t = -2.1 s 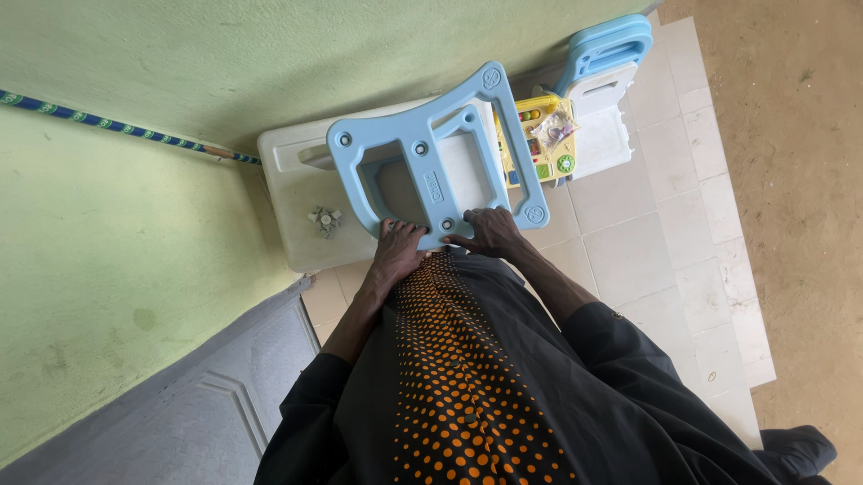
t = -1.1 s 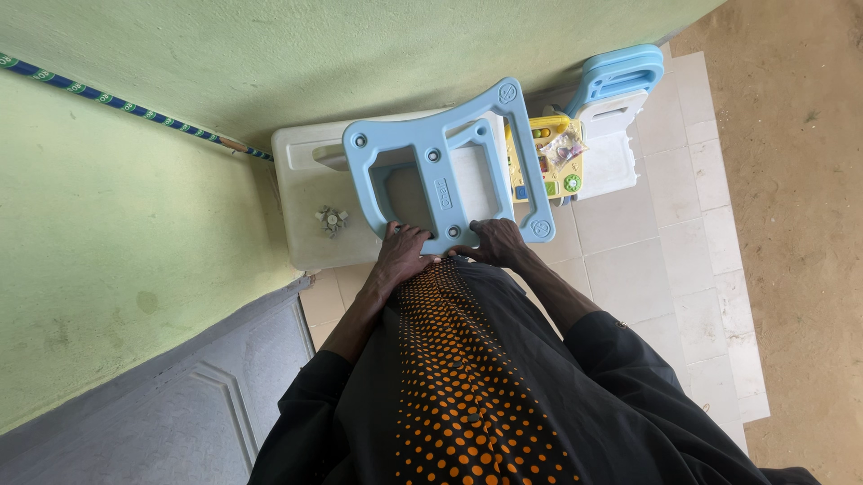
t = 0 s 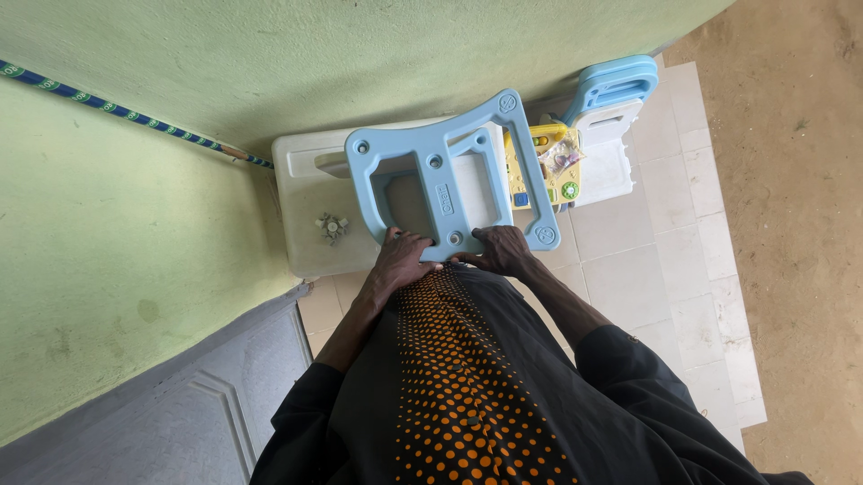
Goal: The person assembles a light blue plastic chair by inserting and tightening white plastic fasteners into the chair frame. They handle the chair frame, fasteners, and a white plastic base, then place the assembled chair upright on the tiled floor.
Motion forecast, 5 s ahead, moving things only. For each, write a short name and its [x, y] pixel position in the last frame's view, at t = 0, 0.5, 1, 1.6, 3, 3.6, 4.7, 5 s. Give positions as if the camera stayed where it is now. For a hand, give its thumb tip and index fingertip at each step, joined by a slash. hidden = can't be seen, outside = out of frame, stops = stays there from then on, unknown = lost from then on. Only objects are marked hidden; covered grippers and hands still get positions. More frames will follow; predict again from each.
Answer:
left hand: [442, 269]/[431, 245] [402, 201]/[393, 185] [362, 164]/[356, 173] [361, 155]/[364, 169] stops
right hand: [455, 262]/[485, 250] [454, 262]/[484, 251] [453, 261]/[486, 252] [455, 263]/[486, 251] [523, 155]/[530, 173] stops

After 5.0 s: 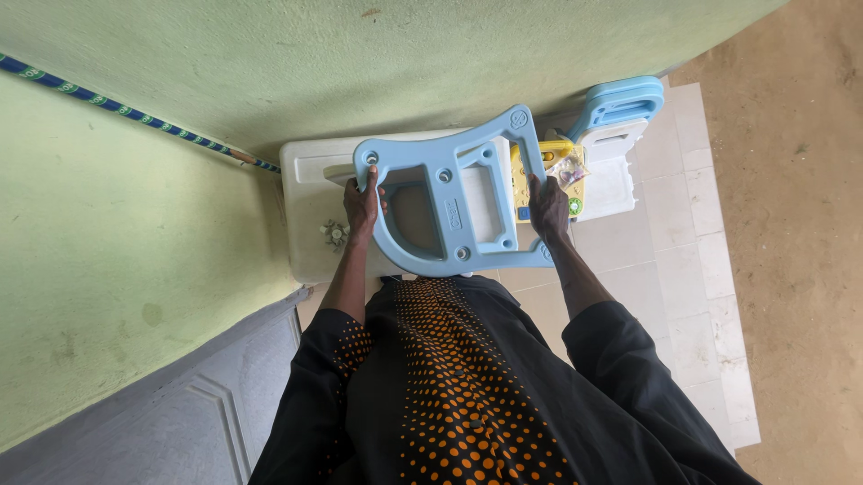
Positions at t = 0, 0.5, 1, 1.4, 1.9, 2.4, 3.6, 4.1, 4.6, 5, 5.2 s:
light blue plastic chair side frame: [450, 198] [449, 197] [449, 199] [452, 203] [460, 214] [482, 234] [541, 296] [540, 329] [561, 360] [593, 380] [614, 388]
left hand: [375, 166]/[373, 183] [371, 166]/[373, 181] [373, 167]/[372, 180] [366, 176]/[373, 172] [378, 182]/[382, 184] [408, 192]/[411, 197] [510, 221]/[505, 224] [531, 248]/[522, 253] [572, 278]/[559, 280] [612, 301]/[597, 301] [639, 314]/[622, 312]
right hand: [532, 176]/[539, 191] [534, 174]/[542, 189] [535, 183]/[539, 199] [539, 192]/[539, 209] [547, 203]/[548, 221] [573, 238]/[570, 253] [613, 353]/[600, 360] [594, 404]/[578, 407] [600, 446]/[580, 442] [624, 468]/[601, 464] [639, 477]/[614, 470]

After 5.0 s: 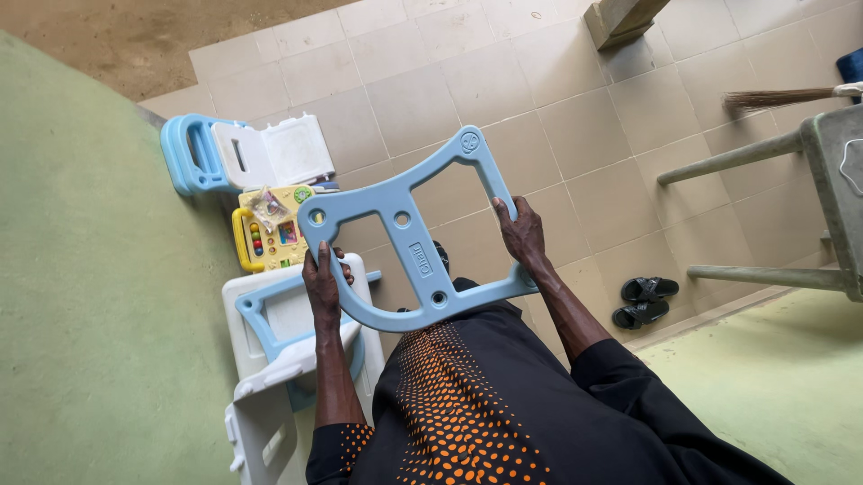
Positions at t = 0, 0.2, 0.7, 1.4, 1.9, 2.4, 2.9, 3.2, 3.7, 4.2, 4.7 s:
light blue plastic chair side frame: [411, 241] [416, 220] [430, 194] [444, 171] [433, 147] [413, 116] [400, 100] [398, 94] [400, 61] [416, 32] [407, 16]
left hand: [320, 245]/[330, 249] [328, 218]/[337, 224] [344, 185]/[353, 197] [358, 159]/[366, 167] [347, 128]/[356, 139] [325, 88]/[335, 101] [311, 71]/[322, 86] [311, 68]/[322, 81] [311, 43]/[321, 60] [329, 21]/[337, 37] [321, 8]/[330, 27]
right hand: [495, 199]/[503, 210] [503, 182]/[509, 195] [515, 159]/[521, 174] [528, 140]/[532, 157] [519, 117]/[525, 137] [501, 92]/[507, 115] [489, 79]/[496, 105] [487, 71]/[495, 94] [482, 27]/[490, 54] outside/[500, 17] outside

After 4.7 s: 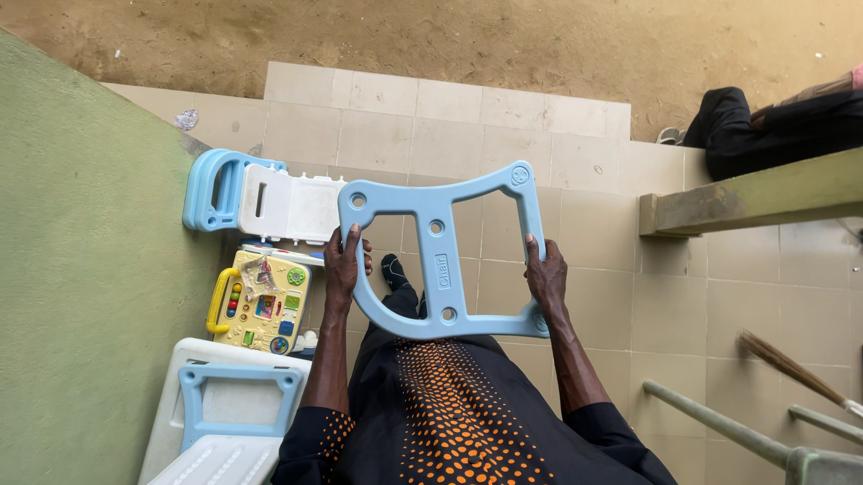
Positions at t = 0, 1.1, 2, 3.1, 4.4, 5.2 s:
light blue plastic chair side frame: [440, 251] [365, 183] [299, 163] [278, 175] [268, 193] [269, 189]
left hand: [356, 226]/[362, 232] [267, 172]/[285, 183] [206, 198]/[226, 204] [235, 252]/[253, 251] [296, 248]/[302, 251] [298, 236]/[314, 236]
right hand: [528, 235]/[532, 250] [450, 149]/[463, 169] [355, 90]/[378, 103] [267, 84]/[292, 87] [185, 119]/[183, 99] [214, 172]/[193, 157]

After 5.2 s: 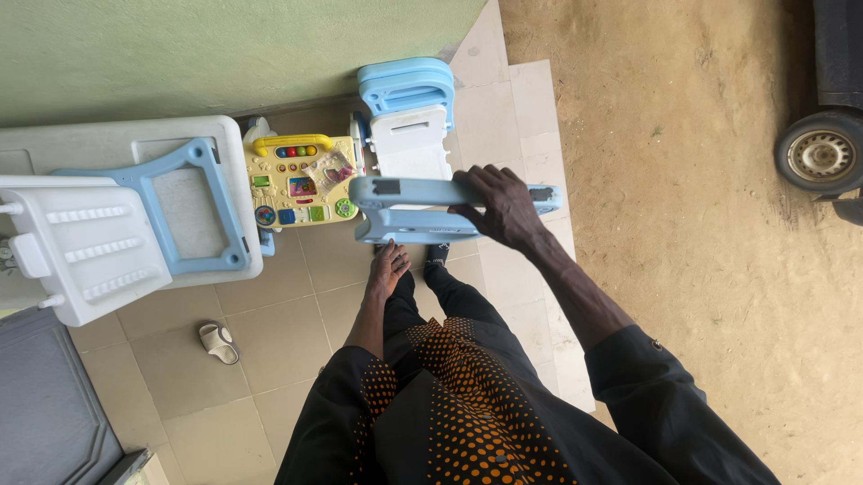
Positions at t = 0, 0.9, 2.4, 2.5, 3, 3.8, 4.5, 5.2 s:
light blue plastic chair side frame: [438, 220] [446, 206] [429, 169] [430, 169] [423, 146] [417, 131] [409, 116] [409, 119]
left hand: [393, 236]/[396, 239] [405, 227]/[375, 232] [444, 166]/[444, 138] [446, 165]/[448, 136] [405, 143]/[417, 117] [387, 133]/[393, 115] [399, 124]/[383, 93] [397, 123]/[379, 94]
right hand: [448, 212]/[457, 181] [470, 184]/[481, 158] [465, 165]/[482, 114] [464, 164]/[470, 119] [463, 136]/[460, 116] [446, 117]/[442, 102] [438, 93]/[435, 72] [438, 89]/[435, 70]

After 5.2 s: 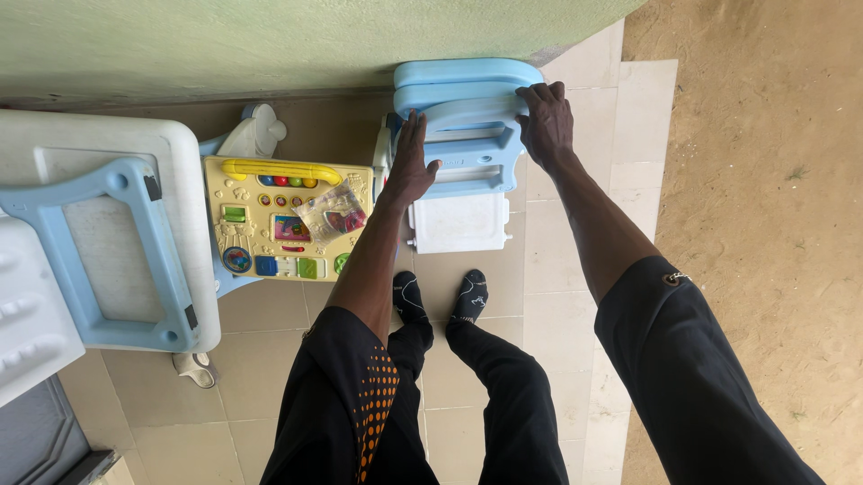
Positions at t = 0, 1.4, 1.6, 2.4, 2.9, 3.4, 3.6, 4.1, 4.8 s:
left hand: [441, 164]/[420, 115] [455, 380]/[450, 350] [437, 425]/[431, 391] outside/[364, 448] outside/[332, 465] outside/[304, 481] outside outside outside
right hand: [518, 122]/[519, 92] [491, 357]/[503, 330] [491, 410]/[502, 378] outside/[520, 471] outside/[492, 469] outside/[446, 459] outside/[435, 465] outside/[422, 461] outside/[395, 460]

